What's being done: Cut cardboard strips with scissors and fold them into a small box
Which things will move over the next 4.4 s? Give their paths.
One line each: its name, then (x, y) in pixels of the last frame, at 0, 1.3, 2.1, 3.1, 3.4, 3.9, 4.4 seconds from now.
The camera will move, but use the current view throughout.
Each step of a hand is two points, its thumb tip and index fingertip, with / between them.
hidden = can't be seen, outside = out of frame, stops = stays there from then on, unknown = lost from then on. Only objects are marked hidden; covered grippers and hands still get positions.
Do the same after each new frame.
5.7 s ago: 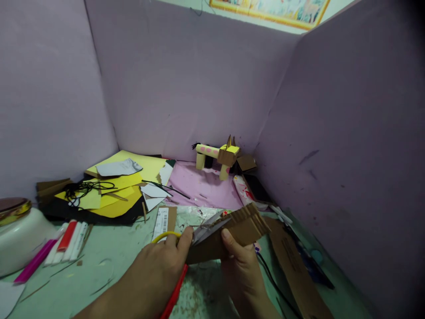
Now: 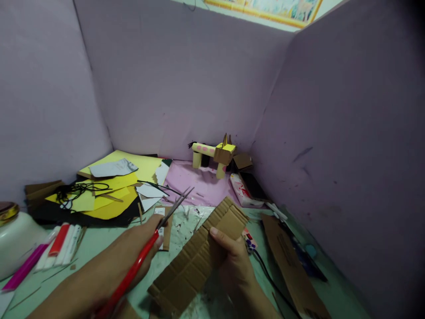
scissors with red and yellow handles: (158, 230) (138, 214) stops
cardboard strip with white label: (198, 257) (183, 281) (188, 290) (183, 263) (182, 265) (186, 245) (178, 246)
left hand: (166, 235)/(171, 232) (167, 221)/(166, 221) (189, 237)/(189, 231) (177, 221)/(173, 230) (178, 224)/(177, 224) (172, 219)/(177, 223) (176, 227)/(175, 226)
right hand: (213, 230)/(215, 209) (191, 233)/(180, 241) (202, 216)/(196, 230) (187, 241)/(192, 246) (197, 229)/(188, 240) (185, 246)/(183, 237) (191, 232)/(180, 254)

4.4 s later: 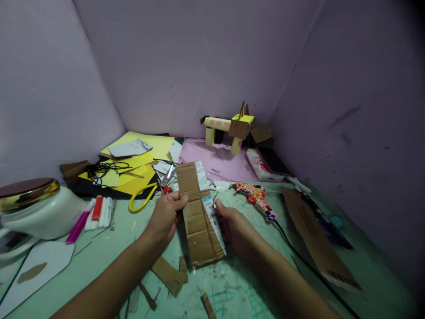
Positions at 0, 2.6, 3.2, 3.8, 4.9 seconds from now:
cardboard strip with white label: (199, 214) hidden (196, 226) (203, 226) (207, 219)
cardboard strip with black print: (315, 236) (214, 215) hidden hidden hidden
right hand: (210, 202)/(201, 221) (216, 219)/(222, 218) (217, 192)/(210, 199) (212, 196)/(205, 186) (220, 186)/(205, 184)

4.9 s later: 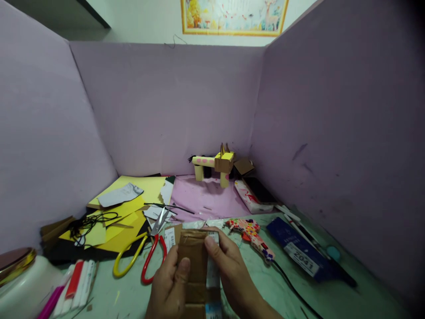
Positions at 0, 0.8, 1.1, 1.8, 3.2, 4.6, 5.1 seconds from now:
cardboard strip with white label: (199, 276) (200, 295) (189, 289) (202, 268) (200, 291) (178, 252) (214, 281)
cardboard strip with black print: hidden hidden (200, 235) (205, 210) (217, 249) (225, 287) (236, 279)
left hand: (193, 251)/(195, 240) (197, 248)/(199, 241) (182, 235)/(187, 234) (190, 245)/(200, 242) (197, 250)/(198, 264) (179, 245)/(180, 237) (214, 276)/(214, 277)
right hand: (207, 234)/(194, 232) (210, 229)/(200, 237) (193, 265)/(196, 263) (205, 243)/(200, 243) (220, 239)/(194, 235) (231, 213)/(208, 216) (241, 215)/(205, 222)

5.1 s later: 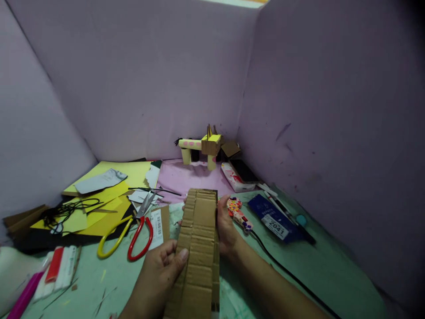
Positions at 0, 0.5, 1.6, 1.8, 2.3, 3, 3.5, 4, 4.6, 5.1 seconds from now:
cardboard strip with white label: (196, 253) (198, 252) (198, 246) (197, 247) (194, 264) (184, 243) (171, 272) (184, 266) (195, 261) (196, 258)
cardboard strip with black print: (216, 248) hidden hidden hidden hidden hidden hidden (201, 269) (175, 264) (177, 261)
left hand: (195, 248)/(196, 249) (194, 249)/(185, 272) (201, 252)/(211, 244) (202, 250)/(210, 242) (201, 247)/(207, 249) (193, 240)/(196, 237) (157, 285)/(176, 275) (170, 242)/(195, 255) (183, 241)/(187, 233) (184, 240)/(186, 233)
right hand: (223, 193)/(188, 202) (200, 209)/(183, 206) (203, 204)/(200, 198) (201, 204)/(199, 201) (186, 222)/(187, 212) (179, 228)/(179, 229) (205, 233)/(206, 181) (207, 224)/(202, 218) (192, 215)/(189, 236) (197, 207)/(179, 221)

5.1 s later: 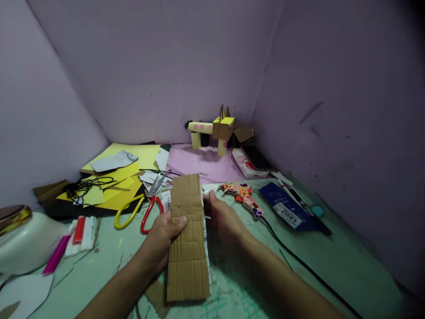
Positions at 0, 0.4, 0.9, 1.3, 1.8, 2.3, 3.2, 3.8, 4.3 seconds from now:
cardboard strip with white label: (205, 237) (210, 243) (212, 243) hidden hidden hidden (189, 211) (195, 224) (199, 213)
cardboard strip with black print: (187, 237) (191, 243) (193, 243) (195, 245) (194, 237) (185, 242) (189, 226) (196, 232) (199, 222)
left hand: (194, 220)/(195, 213) (200, 222)/(200, 216) (202, 222)/(200, 217) (200, 220)/(200, 213) (193, 217)/(199, 224) (182, 210)/(184, 205) (166, 219)/(168, 217) (166, 241)/(169, 244) (174, 230)/(174, 238)
right hand: (206, 189)/(189, 202) (214, 194)/(187, 195) (211, 194)/(183, 200) (206, 198)/(188, 203) (204, 200)/(188, 205) (191, 204)/(181, 218) (213, 234)/(211, 230) (230, 225)/(224, 227) (226, 214)/(226, 193)

